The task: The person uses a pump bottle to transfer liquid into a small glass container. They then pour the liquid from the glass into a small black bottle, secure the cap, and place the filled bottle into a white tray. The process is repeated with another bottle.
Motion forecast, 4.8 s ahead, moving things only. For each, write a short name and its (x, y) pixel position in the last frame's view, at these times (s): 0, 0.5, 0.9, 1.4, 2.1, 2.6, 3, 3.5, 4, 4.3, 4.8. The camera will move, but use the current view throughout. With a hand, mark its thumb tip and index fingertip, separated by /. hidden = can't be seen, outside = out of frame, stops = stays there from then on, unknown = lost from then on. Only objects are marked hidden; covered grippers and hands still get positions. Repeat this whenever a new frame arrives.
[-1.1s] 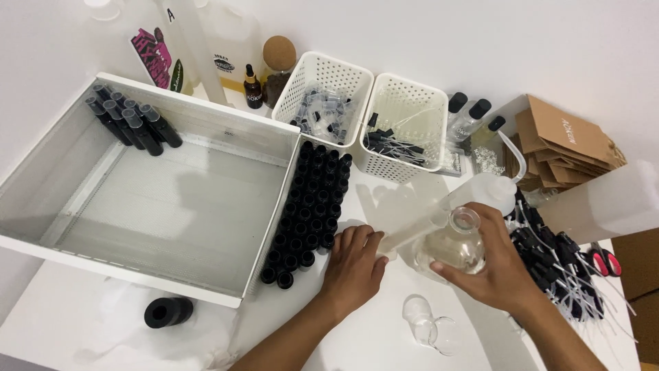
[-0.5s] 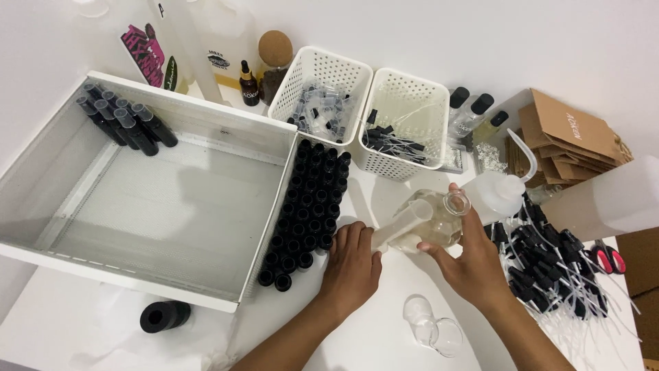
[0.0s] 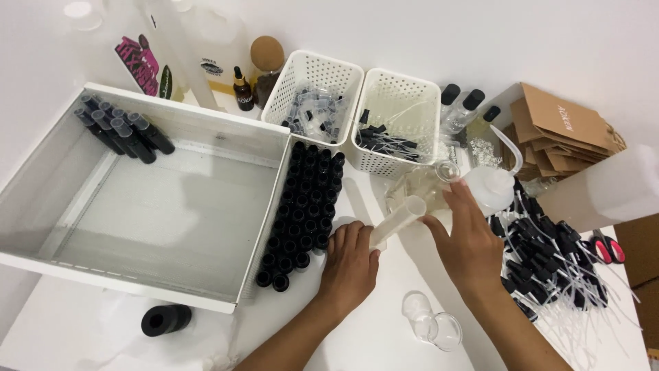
translucent squeeze bottle with curved spout: (485, 191) (481, 196) (495, 206) (521, 254) (518, 274) stops
right hand: (423, 212)/(448, 195) (453, 221)/(521, 189) (469, 223)/(503, 190) (510, 282)/(540, 230) (511, 300)/(525, 243) (515, 300)/(531, 244) stops

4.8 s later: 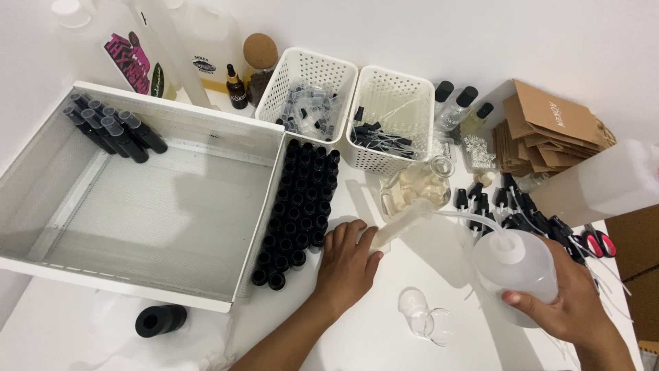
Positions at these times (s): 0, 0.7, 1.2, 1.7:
translucent squeeze bottle with curved spout: (514, 270) (513, 270) (507, 269) (509, 230)
right hand: (509, 294)/(526, 239) (508, 295)/(524, 239) (503, 293)/(518, 236) (488, 246)/(538, 213)

